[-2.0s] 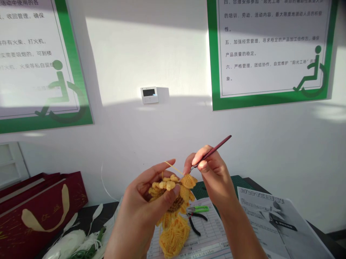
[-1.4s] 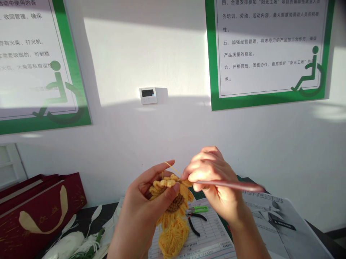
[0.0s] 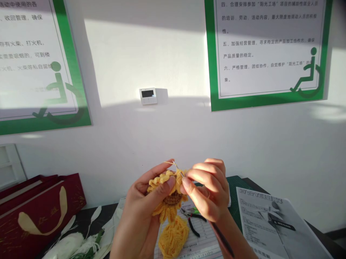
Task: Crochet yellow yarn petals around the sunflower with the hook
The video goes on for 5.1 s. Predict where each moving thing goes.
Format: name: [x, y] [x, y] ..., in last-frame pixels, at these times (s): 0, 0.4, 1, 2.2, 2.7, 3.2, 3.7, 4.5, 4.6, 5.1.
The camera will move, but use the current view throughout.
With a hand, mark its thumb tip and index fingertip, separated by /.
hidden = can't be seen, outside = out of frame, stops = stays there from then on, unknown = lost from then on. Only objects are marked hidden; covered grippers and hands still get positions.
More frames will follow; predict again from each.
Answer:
yellow crocheted sunflower: [169, 196] [171, 205] [173, 205] [169, 195] [175, 191] [178, 190] [177, 188] [164, 188] stops
maroon-handled crochet hook: [208, 216] [214, 159] [204, 157] [203, 172] [190, 155] [190, 152] [192, 156] [178, 158] stops
ball of yellow yarn: [173, 237] [173, 237] [173, 237] [173, 237] [173, 237] [173, 237] [173, 237] [175, 230] [174, 214] [182, 212]
left hand: [179, 175]/[171, 162] [181, 191]/[177, 173] [189, 190]/[181, 175] [183, 176]/[169, 158] [177, 171]/[173, 168] [178, 170]/[174, 165] [180, 169]/[176, 162] [166, 170]/[166, 164] stops
right hand: [187, 177]/[185, 191] [206, 164]/[201, 169] [200, 158]/[196, 170] [180, 170]/[181, 171] [184, 170]/[184, 169] [183, 167]/[183, 168] [182, 162]/[181, 166] [165, 220]/[164, 213] [168, 211]/[167, 204] [174, 200]/[173, 194]

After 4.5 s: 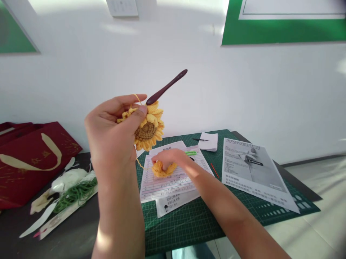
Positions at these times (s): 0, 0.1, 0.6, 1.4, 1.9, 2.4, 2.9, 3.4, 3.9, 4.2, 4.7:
yellow crocheted sunflower: [145, 128] [144, 128] [145, 127] [149, 130] [155, 131] [154, 135] [154, 139] [152, 139] [147, 137] [146, 135] [141, 134]
maroon-handled crochet hook: [164, 89] [163, 89] [162, 86] [177, 72] [186, 73] [186, 72] [185, 72] [186, 72] [211, 82] [201, 70] [193, 73]
ball of yellow yarn: [164, 168] [163, 156] [170, 155] [167, 141] stops
left hand: [147, 106]/[145, 97] [145, 107]/[144, 97] [144, 105]/[142, 95] [159, 96]/[149, 89] [174, 104]/[164, 83] [166, 103]/[157, 86] [167, 101]/[156, 85] [161, 101]/[150, 85] [165, 95]/[147, 79] [168, 91]/[138, 71] [167, 92]/[131, 68]
right hand: [154, 161]/[153, 156] [157, 155]/[156, 150] [163, 146]/[162, 142] [160, 89]/[163, 96] [170, 78]/[168, 85] [169, 80]/[165, 85] [170, 77]/[166, 86] [169, 77]/[166, 88] [175, 90]/[177, 87] [186, 73]/[184, 84] [186, 71]/[180, 91]

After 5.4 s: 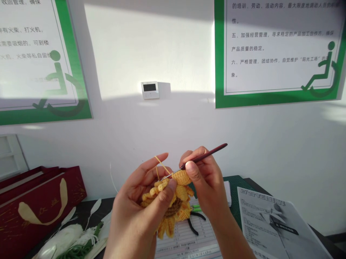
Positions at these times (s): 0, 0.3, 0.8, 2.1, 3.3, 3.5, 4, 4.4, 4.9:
yellow crocheted sunflower: [170, 201] [170, 201] [170, 202] [172, 204] [176, 205] [176, 205] [175, 202] stops
left hand: [182, 176]/[165, 156] [182, 175]/[167, 156] [180, 174]/[166, 154] [184, 174]/[170, 154] [189, 176]/[176, 156] [190, 176]/[175, 156] [188, 173]/[174, 156] stops
right hand: [187, 161]/[186, 167] [186, 161]/[186, 166] [185, 163]/[185, 167] [183, 168]/[183, 169] [184, 172]/[185, 172] [184, 172]/[186, 171] [184, 172]/[186, 169] [185, 171]/[188, 169] [184, 177]/[188, 170]

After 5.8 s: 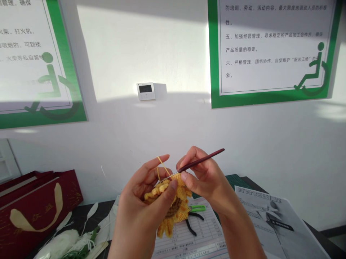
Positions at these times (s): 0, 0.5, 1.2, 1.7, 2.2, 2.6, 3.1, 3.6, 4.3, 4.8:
yellow crocheted sunflower: [170, 203] [170, 203] [168, 198] [167, 200] [168, 199] [173, 192] [167, 191] [166, 197] [172, 183] [164, 195]
maroon-handled crochet hook: [196, 162] [195, 162] [196, 160] [197, 163] [200, 161] [200, 162] [201, 160] [198, 159] [206, 160] [200, 170]
left hand: [181, 175]/[168, 158] [178, 177]/[165, 159] [182, 179]/[163, 154] [179, 175]/[161, 152] [158, 165]/[165, 153] [177, 181]/[166, 148] [157, 165]/[156, 147] unknown
right hand: [178, 178]/[184, 170] [178, 175]/[184, 169] [181, 174]/[189, 167] [180, 172]/[189, 167] [180, 175]/[187, 166] [180, 173]/[187, 166] [180, 168]/[190, 163] [182, 169]/[192, 163] [183, 163]/[191, 162] [175, 173]/[181, 170]

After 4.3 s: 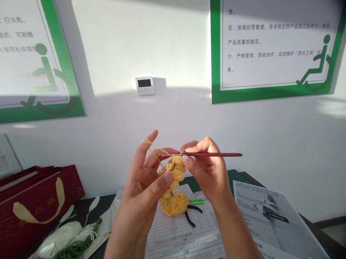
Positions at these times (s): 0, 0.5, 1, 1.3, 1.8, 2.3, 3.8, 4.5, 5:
yellow crocheted sunflower: [171, 176] [163, 187] [167, 178] [163, 183] [161, 188] [158, 184] stops
maroon-handled crochet hook: [205, 154] [199, 163] [208, 158] [197, 150] [196, 155] [191, 153] [187, 151] stops
left hand: [174, 168]/[157, 132] [169, 166]/[151, 135] [186, 172]/[148, 130] [172, 165]/[143, 134] [171, 163]/[144, 136] [165, 160]/[142, 138] stops
right hand: [183, 157]/[191, 155] [174, 166]/[181, 163] [183, 158]/[193, 158] [180, 155]/[185, 154] [177, 161]/[182, 159] [175, 164]/[174, 158] [168, 173]/[172, 164] [171, 166]/[174, 163] [170, 166]/[172, 164]

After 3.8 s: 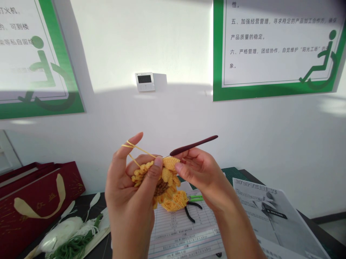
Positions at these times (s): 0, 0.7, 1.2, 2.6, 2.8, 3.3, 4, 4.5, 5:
right hand: [169, 170]/[173, 160] [172, 163]/[174, 159] [171, 162]/[173, 160] [170, 162]/[173, 159] [171, 162]/[172, 159] [171, 163]/[171, 161] [171, 165]/[171, 159] stops

